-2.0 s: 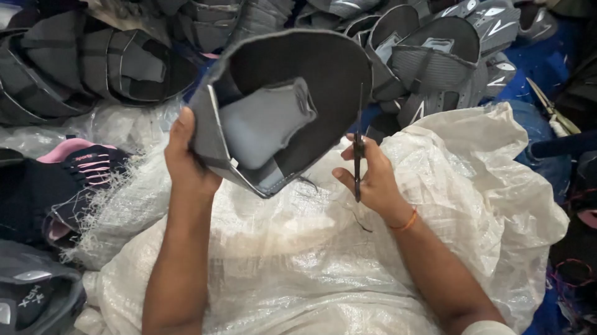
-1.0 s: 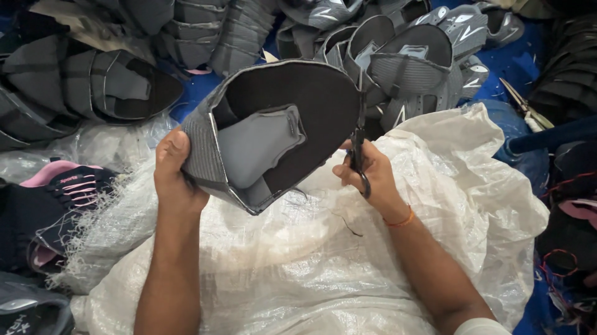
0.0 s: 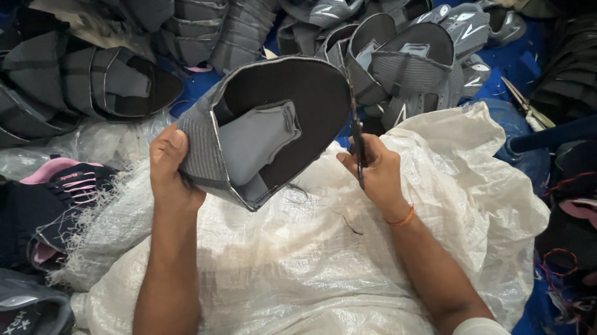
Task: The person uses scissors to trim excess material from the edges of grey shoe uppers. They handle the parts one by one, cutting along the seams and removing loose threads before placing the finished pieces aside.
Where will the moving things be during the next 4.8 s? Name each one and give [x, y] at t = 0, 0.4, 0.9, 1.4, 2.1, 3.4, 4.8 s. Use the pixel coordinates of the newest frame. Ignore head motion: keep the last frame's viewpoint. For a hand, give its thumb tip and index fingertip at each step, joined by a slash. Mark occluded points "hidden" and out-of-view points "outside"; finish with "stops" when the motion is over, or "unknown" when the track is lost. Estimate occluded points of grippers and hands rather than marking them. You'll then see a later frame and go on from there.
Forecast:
black-handled scissors: [356, 130] [357, 131] [373, 128] [394, 133] [406, 128] [434, 122] [378, 117]
grey shoe upper: [263, 130] [263, 130] [308, 127] [343, 197] [339, 87] hidden hidden
left hand: [176, 134]/[201, 122] [177, 133]/[203, 123] [321, 182]/[321, 158] [282, 179]/[279, 154] [339, 32]/[322, 40] [342, 19]/[339, 18] [252, 147]/[248, 139]
right hand: [338, 156]/[350, 142] [338, 161]/[345, 146] [351, 160]/[350, 128] [361, 158]/[367, 127] [385, 139]/[385, 120] [399, 131]/[411, 117] [357, 139]/[359, 124]

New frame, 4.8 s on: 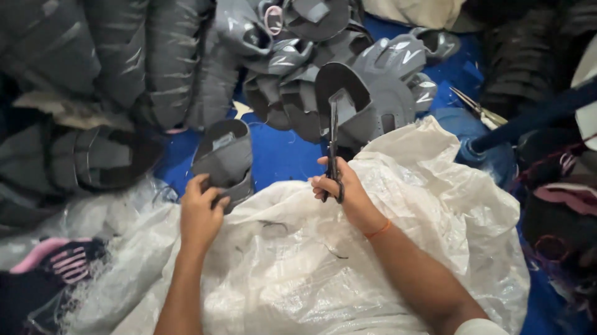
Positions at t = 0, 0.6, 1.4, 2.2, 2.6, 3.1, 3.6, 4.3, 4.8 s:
black-handled scissors: [333, 154] [330, 155] hidden [337, 169] [335, 168] [329, 172] [322, 167] [312, 160] [303, 158]
grey shoe upper: [225, 158] [242, 147] [371, 143] [381, 143] [379, 142] [369, 140] [351, 147] [246, 201] [265, 197]
white woven plastic sack: [322, 261] [322, 261] [322, 261] [318, 267] [314, 265] [318, 266] [319, 267] [316, 272] [316, 272]
left hand: [226, 201]/[221, 194] [256, 185]/[250, 168] [344, 226]/[339, 203] [304, 172]/[303, 172] [301, 183]/[295, 181] [303, 184]/[302, 187] [293, 195]/[295, 190] [222, 214]/[222, 198] [238, 213]/[241, 203]
right hand: [318, 177]/[320, 162] [315, 178]/[318, 164] [360, 168]/[349, 156] [370, 154]/[355, 151] [366, 156]/[354, 151] [358, 156]/[341, 153] [344, 161]/[337, 144] [305, 198]/[301, 171] [298, 201]/[287, 171]

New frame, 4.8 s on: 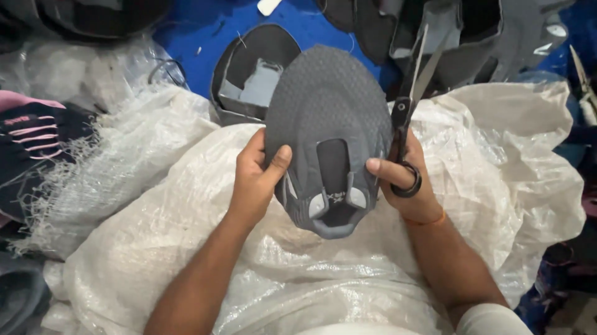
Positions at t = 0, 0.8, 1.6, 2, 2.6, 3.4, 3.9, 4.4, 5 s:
black-handled scissors: [403, 110] [424, 105] [400, 124] [439, 125] [419, 112] [471, 109] [463, 116] [467, 113] [398, 135]
grey shoe upper: [328, 140] [362, 129] outside [4, 276] stops
grey shoe upper: [252, 74] [252, 74] [252, 74] [252, 74] [272, 63] [371, 108] [379, 120] [373, 119] [333, 148]
left hand: [288, 148]/[290, 133] [325, 228]/[328, 193] outside [41, 298]/[14, 306] [285, 93]/[279, 95] [286, 119]/[297, 89] [353, 153]/[348, 128] [301, 119]/[297, 120] [329, 135]/[310, 94]
right hand: [374, 164]/[368, 116] [386, 149]/[376, 125] [371, 158]/[373, 129] [402, 152]/[406, 126] [391, 142]/[392, 117] [407, 167]/[412, 117] [413, 175]/[404, 112] [422, 170]/[414, 108] [365, 192]/[362, 131]

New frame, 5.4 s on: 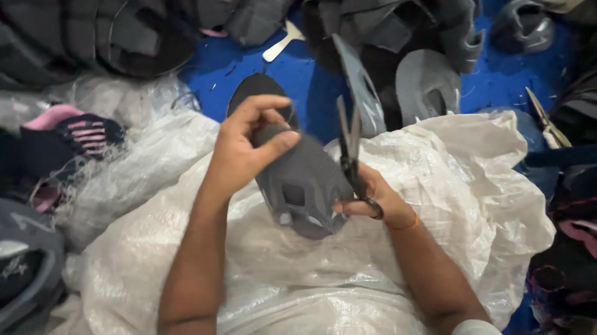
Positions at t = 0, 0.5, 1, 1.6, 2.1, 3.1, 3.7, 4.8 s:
black-handled scissors: [351, 166] [390, 128] [407, 151] [413, 128] [395, 131] [388, 132] [390, 134] [408, 122]
grey shoe upper: [300, 181] [335, 162] [343, 132] [347, 128] [345, 148] [335, 156] [337, 159] [353, 135]
left hand: [293, 133]/[285, 121] [223, 93]/[217, 92] [323, 146]/[333, 143] [323, 137]/[322, 135] [348, 164]/[337, 140] [329, 165]/[341, 145] [329, 164]/[347, 142] [359, 163]/[345, 119]
right hand: [338, 209]/[330, 168] [366, 177]/[353, 139] [405, 135]/[391, 124] [406, 141]/[397, 129] [366, 168]/[354, 137] [357, 165]/[355, 140] [358, 169]/[359, 143] [369, 153]/[373, 139]

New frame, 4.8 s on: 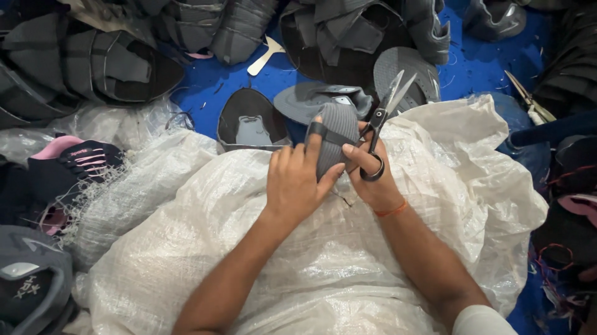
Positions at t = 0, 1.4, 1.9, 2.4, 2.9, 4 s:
black-handled scissors: [379, 119] [367, 129] [372, 130] [362, 128] [354, 147] [399, 113]
grey shoe upper: [334, 138] [283, 134] [292, 137] [297, 149] [303, 185] [302, 139]
left hand: [339, 164]/[318, 124] [198, 107]/[210, 89] [223, 112]/[224, 114] [226, 131]/[215, 140] [303, 177]/[304, 149] [260, 148]/[268, 132]
right hand: [347, 153]/[347, 140] [339, 172]/[331, 142] [341, 173]/[335, 136] [332, 171]/[329, 139] [326, 188]/[328, 160] [373, 135]/[362, 126]

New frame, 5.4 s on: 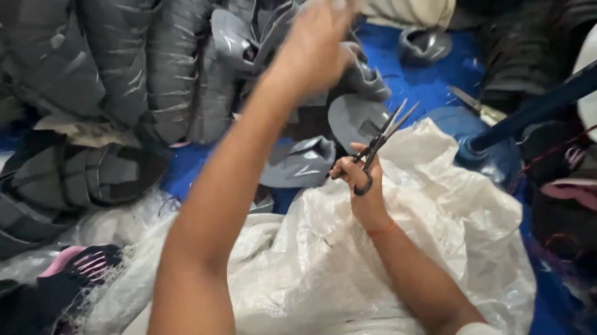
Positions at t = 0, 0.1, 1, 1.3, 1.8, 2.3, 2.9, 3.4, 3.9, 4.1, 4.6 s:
black-handled scissors: [375, 146] [376, 138] [312, 169] [312, 168] [299, 168] [299, 170] [300, 163] [332, 148] [387, 138] [385, 124] [359, 129]
grey shoe upper: [297, 164] [297, 164] [268, 208] [267, 205] [263, 193] [266, 191] [277, 182] [260, 267] hidden hidden hidden
left hand: [350, 46]/[350, 23] [321, 153]/[329, 119] [236, 227]/[249, 205] [198, 231]/[216, 201] [230, 229]/[212, 202] [233, 229]/[215, 202] [227, 257]/[224, 206] [254, 235]/[252, 214] unknown
right hand: [348, 162]/[355, 144] [348, 161]/[352, 146] [313, 185]/[288, 184] [311, 200]/[292, 202] [287, 215]/[275, 183] [287, 215]/[275, 182] [303, 186]/[288, 174] [314, 195]/[301, 160] [359, 143]/[368, 127] [363, 138]/[364, 125] [342, 144]/[340, 131]

